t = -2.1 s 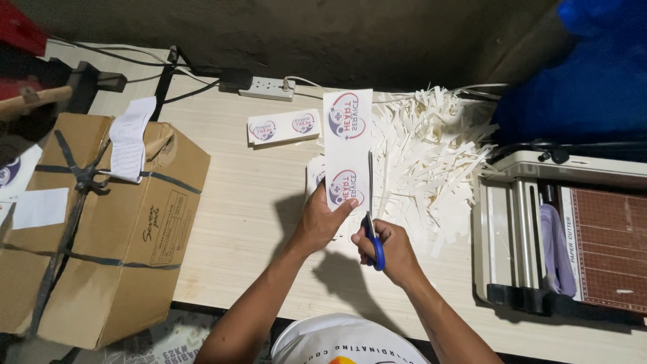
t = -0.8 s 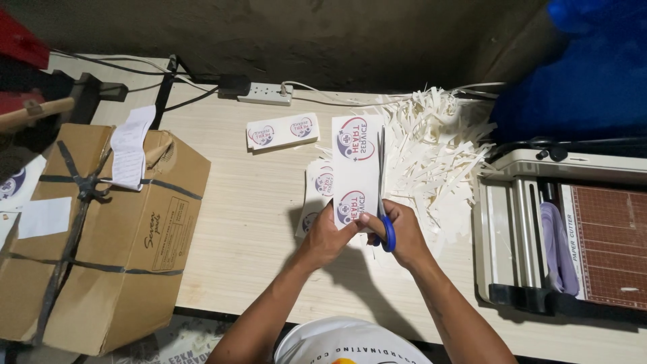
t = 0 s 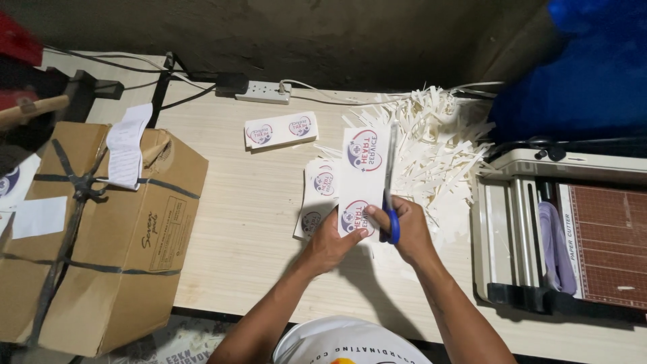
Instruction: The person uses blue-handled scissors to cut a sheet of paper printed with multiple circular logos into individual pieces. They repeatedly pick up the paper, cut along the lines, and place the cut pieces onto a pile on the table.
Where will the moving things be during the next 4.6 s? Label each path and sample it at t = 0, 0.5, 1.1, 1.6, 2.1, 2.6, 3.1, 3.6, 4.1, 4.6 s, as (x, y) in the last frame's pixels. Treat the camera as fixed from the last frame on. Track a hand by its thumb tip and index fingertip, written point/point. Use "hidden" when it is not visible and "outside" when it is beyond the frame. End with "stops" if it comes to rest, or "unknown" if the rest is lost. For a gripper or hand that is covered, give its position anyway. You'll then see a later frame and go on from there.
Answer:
blue-handled scissors: (388, 192) (451, 156) (435, 168) (374, 210) (363, 232) (363, 229) (367, 224) (369, 222) (417, 191) (426, 171)
paper strip with two logos: (362, 182) (374, 207) (356, 179) (301, 181) (289, 182) (288, 184) (297, 189) (299, 189) (328, 192) (361, 203)
left hand: (366, 231)/(364, 213) (351, 240)/(350, 217) (315, 196)/(320, 180) (342, 192)/(339, 186) (343, 187)/(343, 182) (344, 187)/(343, 181) (350, 194)/(350, 189) (352, 195)/(352, 191) (360, 223)/(358, 215) (343, 238)/(346, 236)
right hand: (368, 208)/(368, 211) (415, 177)/(419, 171) (406, 184)/(410, 181) (354, 232)/(357, 225) (346, 253)/(351, 251) (348, 248)/(352, 253) (348, 242)/(355, 247) (349, 240)/(358, 248) (391, 205)/(391, 194) (397, 192)/(405, 194)

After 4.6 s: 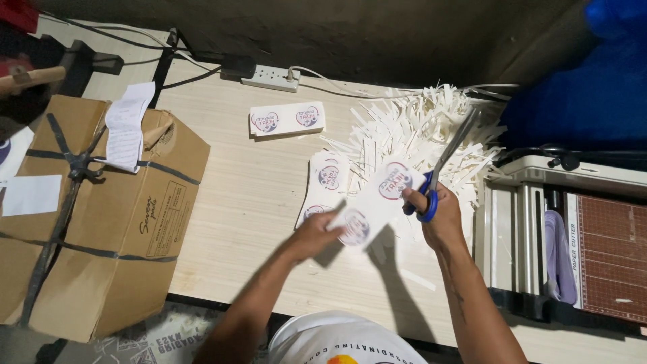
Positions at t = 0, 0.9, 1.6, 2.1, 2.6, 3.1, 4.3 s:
blue-handled scissors: (438, 172) (399, 212) (397, 94) (386, 91) (389, 85) (398, 144) (385, 214)
paper strip with two logos: (374, 203) (289, 106) (288, 116) stops
left hand: (346, 234)/(349, 231) (262, 126)/(257, 120) unknown
right hand: (406, 191)/(414, 194) (381, 222)/(384, 227) (391, 119)/(406, 121) (381, 113)/(395, 117) (383, 109)/(397, 111) (388, 165)/(395, 162) (367, 226)/(364, 226)

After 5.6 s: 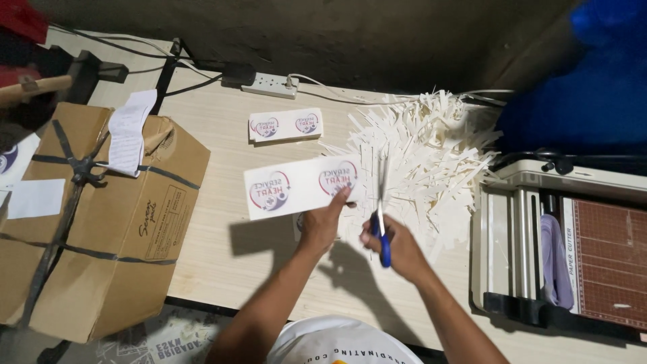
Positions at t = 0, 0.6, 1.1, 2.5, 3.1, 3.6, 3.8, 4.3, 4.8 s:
blue-handled scissors: (381, 215) (369, 231) (369, 229) (395, 205) (365, 239) (364, 234) (366, 234) (368, 223) (370, 221)
paper strip with two logos: (303, 186) (302, 184) (303, 183) (355, 170) (330, 138) (332, 137) (334, 138) (343, 147) (343, 149)
left hand: (348, 190)/(346, 186) (351, 185)/(349, 178) (352, 183)/(351, 177) (361, 210)/(354, 198) (345, 180)/(337, 168) (347, 179)/(341, 168) (349, 181)/(342, 170) (354, 190)/(346, 178) (355, 194)/(349, 182)
right hand: (361, 236)/(365, 228) (351, 251)/(356, 250) (354, 248)/(358, 253) (369, 223)/(372, 222) (347, 260)/(352, 257) (352, 255)/(354, 258) (350, 253)/(355, 258) (350, 243)/(355, 248) (352, 240)/(359, 247)

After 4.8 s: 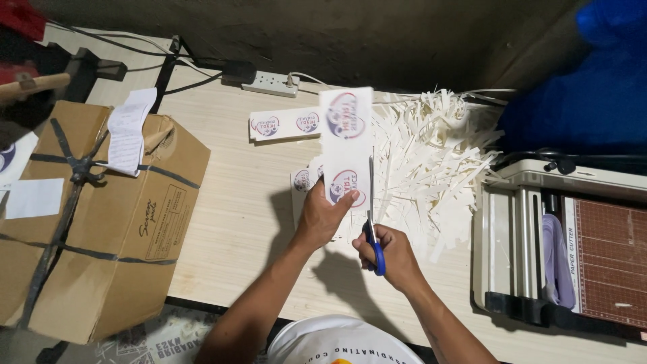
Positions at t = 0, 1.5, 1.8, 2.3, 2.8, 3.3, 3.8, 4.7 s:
blue-handled scissors: (372, 220) (384, 205) (387, 199) (392, 196) (437, 176) (438, 187) (378, 223) (368, 231)
paper strip with two logos: (346, 148) (361, 169) (363, 172) (367, 182) (374, 202) (360, 189) (307, 190) (305, 187)
left hand: (357, 193)/(351, 181) (364, 212)/(360, 200) (367, 216)/(362, 203) (370, 224)/(366, 205) (365, 240)/(363, 217) (333, 215)/(331, 190) (353, 194)/(347, 189) (353, 184)/(352, 184)
right hand: (354, 239)/(361, 246) (363, 218)/(365, 226) (366, 215)/(368, 220) (370, 210)/(367, 208) (410, 188)/(409, 190) (404, 201)/(405, 203) (358, 242)/(360, 240) (351, 250)/(357, 256)

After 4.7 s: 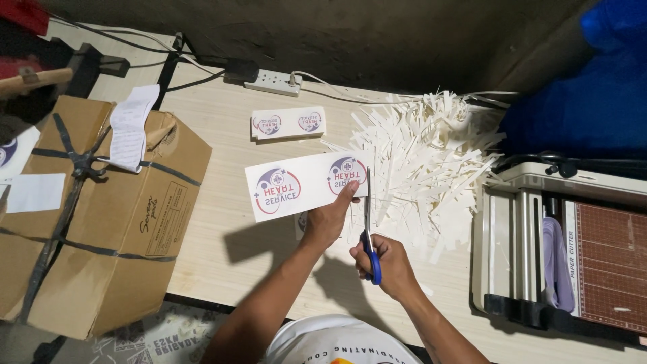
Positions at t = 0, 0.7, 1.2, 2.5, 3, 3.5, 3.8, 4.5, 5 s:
blue-handled scissors: (369, 231) (392, 213) (405, 201) (365, 232) (371, 220) (378, 213) (379, 209) (386, 201) (390, 198)
paper strip with two logos: (307, 186) (320, 186) (367, 171) (344, 137) (354, 149) (362, 160) (362, 163) (366, 170) (368, 176)
left hand: (355, 184)/(354, 184) (363, 204)/(357, 198) (367, 211)/(361, 193) (351, 182)/(347, 170) (359, 191)/(354, 180) (363, 202)/(358, 191) (364, 204)/(360, 192) (366, 214)/(362, 201) (368, 218)/(365, 203)
right hand: (352, 249)/(357, 256) (370, 229)/(372, 231) (377, 217)/(380, 219) (348, 249)/(355, 256) (352, 239)/(358, 245) (359, 230)/(362, 235) (358, 226)/(362, 231) (365, 215)/(366, 219) (368, 211)/(367, 213)

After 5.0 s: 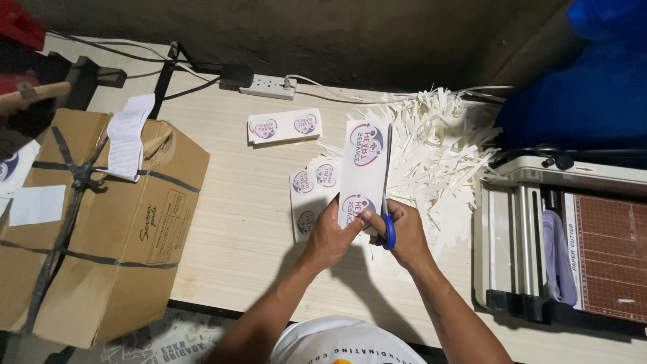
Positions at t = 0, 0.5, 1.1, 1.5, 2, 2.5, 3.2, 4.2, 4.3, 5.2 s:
blue-handled scissors: (386, 197) (396, 191) (436, 190) (422, 198) (391, 226) (391, 221) (388, 220) (378, 203) (373, 214) (357, 225)
paper strip with two logos: (363, 176) (368, 183) (362, 204) (339, 196) (288, 124) stops
paper strip with two logos: (304, 202) (304, 202) (304, 202) (304, 202) (304, 202) (304, 202) (301, 156) (315, 178) (302, 164) (282, 156)
left hand: (365, 218)/(361, 203) (367, 226)/(362, 206) (324, 211)/(321, 199) (307, 204)/(307, 199) (262, 144)/(261, 139) (265, 140)/(253, 136) (301, 205)/(289, 194) (347, 210)/(345, 205) (341, 199)/(339, 195) (339, 179)/(339, 177)
right hand: (364, 211)/(364, 213) (374, 206)/(377, 213) (404, 209)/(407, 206) (397, 213)/(400, 214) (378, 241)/(386, 242) (378, 235)/(387, 241) (377, 237)/(386, 244) (356, 223)/(361, 220) (354, 233)/(356, 230) (346, 246)/(348, 250)

